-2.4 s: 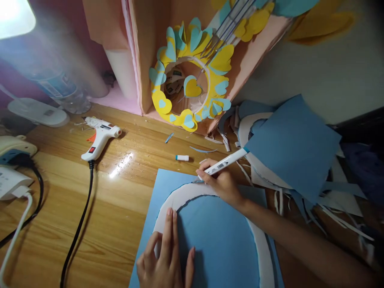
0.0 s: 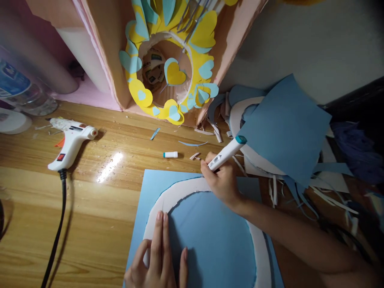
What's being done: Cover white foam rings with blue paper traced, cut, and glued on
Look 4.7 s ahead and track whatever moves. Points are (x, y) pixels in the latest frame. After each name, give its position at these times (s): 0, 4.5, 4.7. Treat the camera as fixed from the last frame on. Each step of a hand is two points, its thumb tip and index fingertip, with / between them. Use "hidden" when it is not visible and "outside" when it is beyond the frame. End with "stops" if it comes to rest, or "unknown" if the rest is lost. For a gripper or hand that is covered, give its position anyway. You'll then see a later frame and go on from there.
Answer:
white marker with teal end: (227, 154) outside outside
white foam ring: (187, 187) (209, 182) (210, 180)
right hand: (202, 163)/(213, 174) (308, 261)/(311, 257) (307, 280)/(310, 276)

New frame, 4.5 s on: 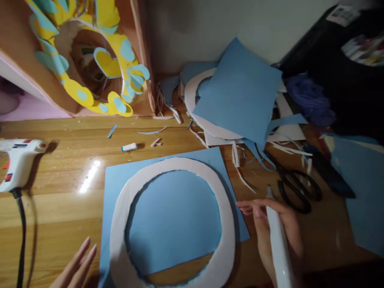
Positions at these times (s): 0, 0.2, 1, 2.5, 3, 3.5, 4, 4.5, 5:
white marker with teal end: (278, 244) (285, 265) (274, 261) (342, 235) (276, 203) (272, 206) (291, 234) (301, 265) (297, 253)
right hand: (253, 206)/(256, 202) (257, 222)/(257, 218) (250, 225)/(247, 212) (282, 207)/(262, 193) (249, 193)/(241, 182) (245, 193)/(240, 187) (254, 214)/(252, 209) (255, 231)/(257, 225) (256, 226)/(254, 217)

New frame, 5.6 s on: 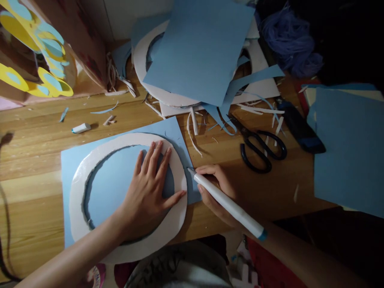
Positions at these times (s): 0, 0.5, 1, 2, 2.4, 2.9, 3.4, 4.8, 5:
white marker with teal end: (229, 206) (228, 203) (224, 192) (215, 177) (220, 176) stops
right hand: (199, 189)/(199, 173) (198, 187)/(196, 175) (196, 179)/(193, 168) (190, 168)/(187, 158) (191, 166)/(191, 157) stops

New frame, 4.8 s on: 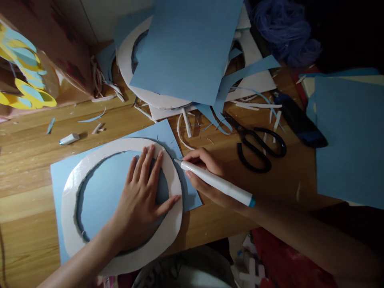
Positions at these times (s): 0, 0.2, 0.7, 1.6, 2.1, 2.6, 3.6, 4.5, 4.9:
white marker with teal end: (217, 183) (217, 183) (217, 184) (84, 130) (90, 129) (87, 128) (45, 158) (57, 138) (70, 128)
white foam ring: (119, 146) (118, 146) (117, 147) (100, 160) (101, 162) (104, 161) (110, 157) (97, 165) (102, 161)
left hand: (178, 195)/(163, 153) (178, 198)/(165, 155) (179, 200)/(166, 156) (116, 196)/(86, 174) (111, 195)/(89, 175) (116, 195)/(91, 175) (112, 198)/(93, 177) stops
right hand: (187, 173)/(185, 163) (187, 173)/(184, 162) (186, 173)/(184, 162) (65, 137)/(75, 141) (72, 134)/(83, 139) (69, 136)/(83, 142) (27, 176)/(53, 179) (46, 154)/(67, 160) (61, 144)/(77, 152)

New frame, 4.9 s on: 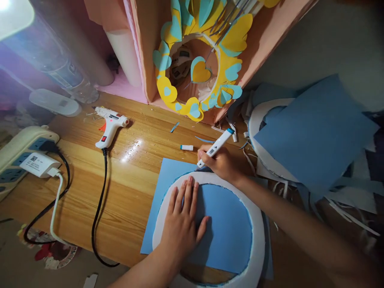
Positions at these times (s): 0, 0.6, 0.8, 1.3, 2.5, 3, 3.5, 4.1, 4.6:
white marker with teal end: (215, 147) (245, 160) (251, 157) (274, 169) (272, 229) (271, 228) (269, 227) (282, 233) (289, 194)
white foam ring: (209, 178) (211, 177) (211, 177) (214, 176) (221, 178) (219, 178) (220, 179) (223, 176) (222, 176)
left hand: (207, 216)/(198, 185) (204, 212)/(199, 184) (204, 212)/(199, 184) (205, 212)/(201, 183) (207, 213)/(204, 185) (206, 212)/(204, 185) (238, 224)/(241, 194) (246, 230)/(252, 195) (244, 228)/(253, 194)
right hand: (199, 152)/(203, 163) (222, 159)/(221, 168) (229, 156)/(229, 168) (246, 164)/(244, 173) (250, 221)/(263, 203) (254, 217)/(264, 201) (253, 216)/(261, 201) (263, 218)/(266, 200) (268, 182)/(255, 180)

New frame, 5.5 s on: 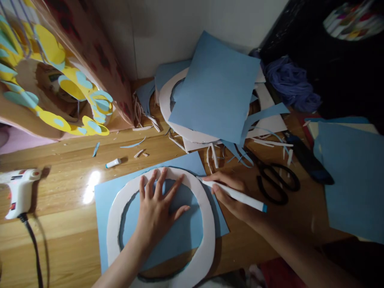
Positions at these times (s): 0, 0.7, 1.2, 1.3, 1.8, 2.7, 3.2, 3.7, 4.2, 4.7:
white marker with teal end: (236, 195) (128, 159) (124, 163) (127, 161) (153, 153) (184, 150) (214, 167) (237, 198) (254, 234) (266, 265)
white foam ring: (158, 174) (139, 187) (139, 188) (140, 187) (140, 185) (144, 182) (147, 180) (153, 176) (159, 176) (162, 176)
left hand: (186, 202)/(182, 177) (188, 212)/(180, 183) (185, 213)/(179, 183) (185, 212)/(179, 183) (185, 211)/(179, 181) (185, 209)/(180, 180) (185, 205)/(180, 178) (185, 201)/(181, 177) stops
right hand: (212, 187)/(205, 185) (108, 174)/(125, 177) (110, 179)/(124, 180) (113, 175)/(127, 177) (137, 164)/(148, 169) (165, 158)/(175, 164) (191, 166)/(200, 172) (210, 184)/(220, 194) (225, 210)/(236, 224) (234, 236)/(246, 254)

